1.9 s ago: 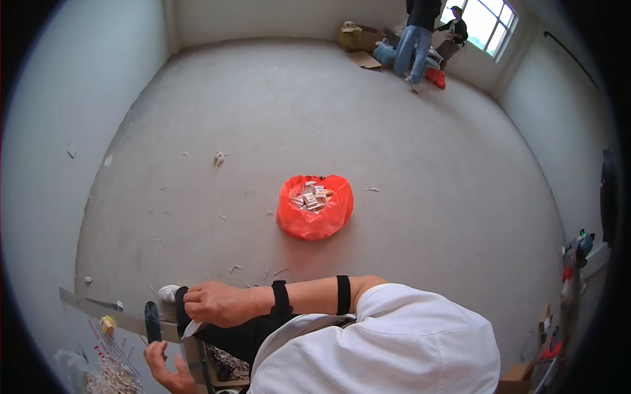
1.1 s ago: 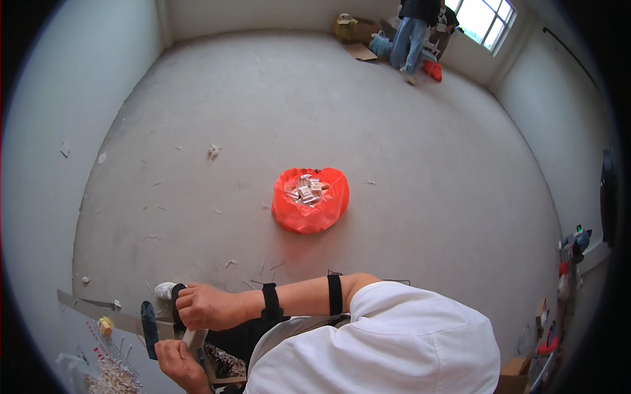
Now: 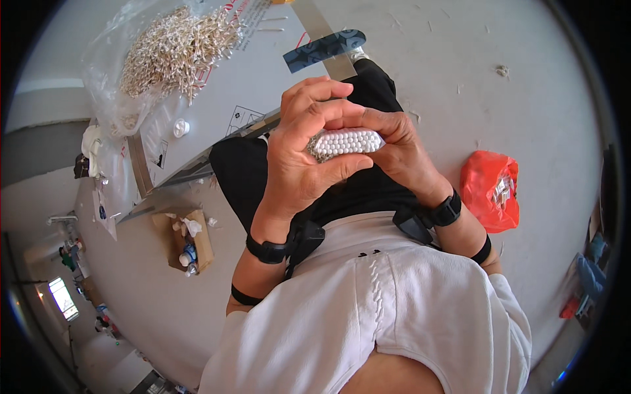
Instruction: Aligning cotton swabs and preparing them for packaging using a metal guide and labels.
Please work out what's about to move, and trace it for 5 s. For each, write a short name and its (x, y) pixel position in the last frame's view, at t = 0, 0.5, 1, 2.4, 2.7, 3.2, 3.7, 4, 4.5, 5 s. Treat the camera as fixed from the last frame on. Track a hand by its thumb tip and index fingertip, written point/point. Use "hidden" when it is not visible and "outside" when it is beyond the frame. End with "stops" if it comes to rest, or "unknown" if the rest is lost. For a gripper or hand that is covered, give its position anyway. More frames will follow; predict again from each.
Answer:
filled swab packet with yellow label: (346, 144) (349, 133) (354, 103) (372, 92) (362, 84) (372, 93) (369, 94) (386, 79) (520, 177) hidden
left hand: (370, 162)/(360, 115) (373, 144)/(371, 121) (379, 118)/(379, 95) (356, 97)/(370, 76) (355, 92)/(355, 75) (380, 107)/(384, 82) (379, 106)/(383, 84) (369, 104)/(373, 72) (322, 90)/(323, 79) (324, 97)/(322, 93)
right hand: (344, 149)/(328, 126) (342, 128)/(331, 103) (347, 104)/(340, 81) (382, 75)/(372, 69) (370, 98)/(367, 73) (378, 99)/(377, 76) (374, 98)/(375, 77) (395, 89)/(399, 77) (518, 184)/(519, 184) (462, 127)/(462, 132)

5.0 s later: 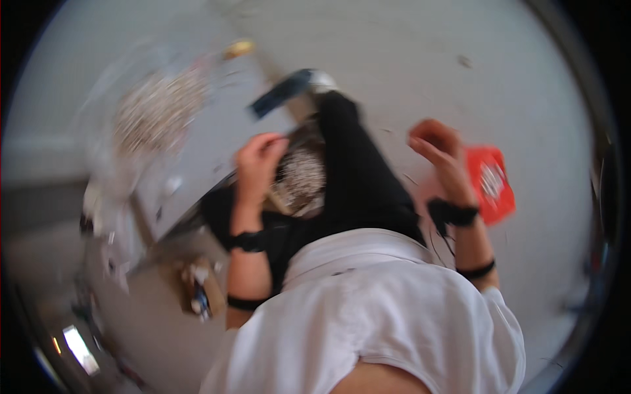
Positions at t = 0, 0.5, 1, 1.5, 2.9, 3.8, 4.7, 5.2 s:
small empty clear plastic bag: hidden hidden hidden hidden hidden (154, 163) (249, 164) (251, 150)
left hand: (282, 143)/(280, 139) (243, 177)/(241, 171) (216, 190)/(214, 186) (184, 170)/(184, 171) (170, 165)/(166, 171) (156, 166)/(155, 170) (238, 164)/(235, 168) (255, 148)/(249, 155)
right hand: (411, 139)/(414, 143) (128, 288)/(134, 285) (175, 204)/(174, 202) (249, 139)/(253, 141) (256, 151)/(259, 153) (253, 147)/(258, 149) (250, 157)/(248, 163) (252, 145)/(255, 147)

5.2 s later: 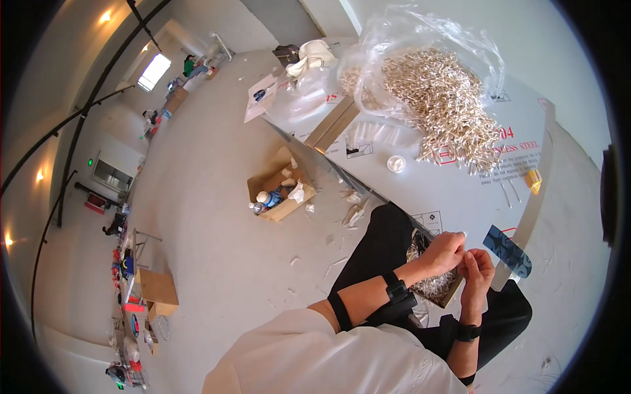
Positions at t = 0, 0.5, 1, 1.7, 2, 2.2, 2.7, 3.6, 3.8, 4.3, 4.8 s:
small empty clear plastic bag: (462, 251) (464, 271) (465, 276) (473, 273) (478, 272) (477, 272) (473, 274) (475, 272) (474, 272) (476, 272) (482, 268)
left hand: (464, 252)/(457, 249) (465, 267)/(459, 269) (466, 273)/(462, 273) (478, 263)/(472, 266) (483, 272)/(476, 272) (482, 270)/(476, 273) (476, 263)/(473, 267) (478, 265)/(474, 265) (477, 266)/(473, 266) (477, 259)/(476, 259) (478, 260)/(486, 262)
right hand: (469, 253)/(467, 256) (471, 262)/(467, 267) (472, 268)/(466, 276) (481, 268)/(477, 272) (484, 265)/(480, 271) (484, 268)/(480, 274) (483, 267)/(480, 273) (486, 265)/(480, 270) (484, 266)/(479, 271) (484, 267)/(480, 272) (481, 274)/(479, 277)

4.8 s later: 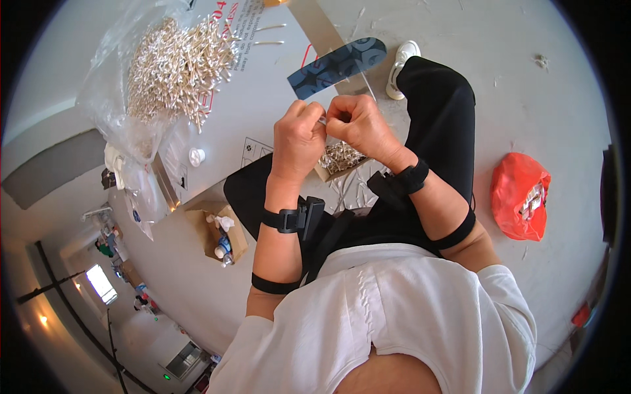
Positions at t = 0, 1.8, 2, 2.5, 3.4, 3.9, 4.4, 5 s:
small empty clear plastic bag: (324, 119) (388, 39) (386, 41) (383, 47) (362, 55) (359, 55) (366, 54) (366, 54)
single wooden cotton swab: (271, 27) (271, 27) (271, 27) (271, 27) (271, 27) (271, 27) (271, 27) (262, 54)
left hand: (312, 120)/(320, 111) (370, 38)/(368, 36) (369, 41)/(369, 36) (365, 39)/(366, 38) (342, 46)/(344, 45) (336, 50)/(332, 49) (305, 55)/(301, 42) (289, 87)/(283, 86)
right hand: (331, 125)/(335, 127) (388, 50)/(388, 53) (388, 51)/(389, 56) (386, 54)/(386, 58) (358, 76)/(369, 81) (350, 78)/(364, 85) (377, 85)/(390, 94) (303, 90)/(303, 79)

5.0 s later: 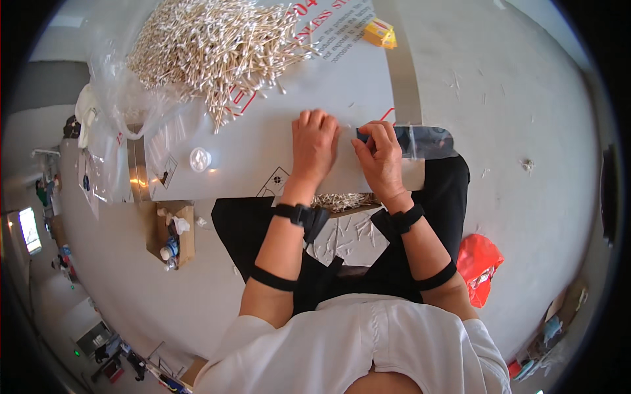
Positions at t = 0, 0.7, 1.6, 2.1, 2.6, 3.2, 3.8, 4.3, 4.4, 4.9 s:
bunch of wooden cotton swabs: hidden hidden (288, 62) (297, 96) (299, 89) (313, 125) (312, 143) (329, 136) (329, 137) (325, 140)
single wooden cotton swab: (330, 83) (303, 109) (319, 151) (322, 148) (322, 148) hidden hidden hidden hidden hidden
single wooden cotton swab: (347, 77) (347, 77) (321, 153) (323, 151) (323, 151) hidden hidden hidden hidden hidden
left hand: (339, 129)/(335, 127) (282, 123)/(284, 115) (299, 74)/(279, 55) (301, 104)/(298, 96) (304, 95)/(285, 84) (294, 132)/(303, 118) (313, 97)/(330, 89) (328, 143)/(316, 115) (341, 159)/(324, 125) (333, 157)/(308, 121)
right hand: (357, 143)/(364, 133) (344, 162)/(345, 159) (337, 152)/(334, 141) (336, 153)/(334, 141) (336, 154)/(334, 143) (339, 140)/(322, 100) (331, 150)/(330, 137) (354, 135)/(362, 116) (355, 123)/(364, 110) (338, 140)/(331, 125)

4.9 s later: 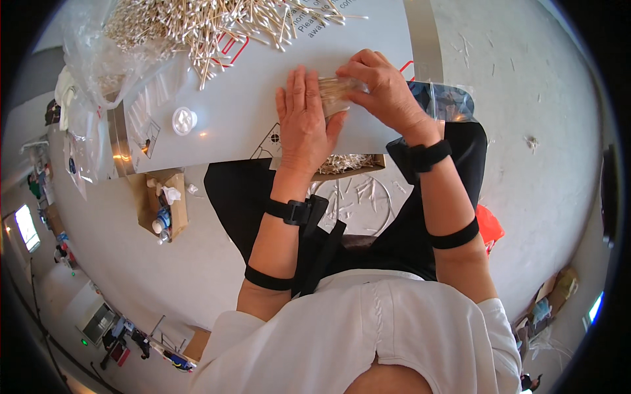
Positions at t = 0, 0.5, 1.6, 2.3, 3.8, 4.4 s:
left hand: (341, 115)/(314, 72) (352, 120)/(330, 76) (281, 77)/(277, 53) (303, 69)/(311, 49) (327, 128)/(321, 116) (322, 115)/(299, 85)
right hand: (349, 95)/(341, 78) (369, 89)/(369, 69) (381, 74)/(371, 54) (349, 120)/(346, 73) (360, 107)/(364, 101) (360, 79)/(363, 75)

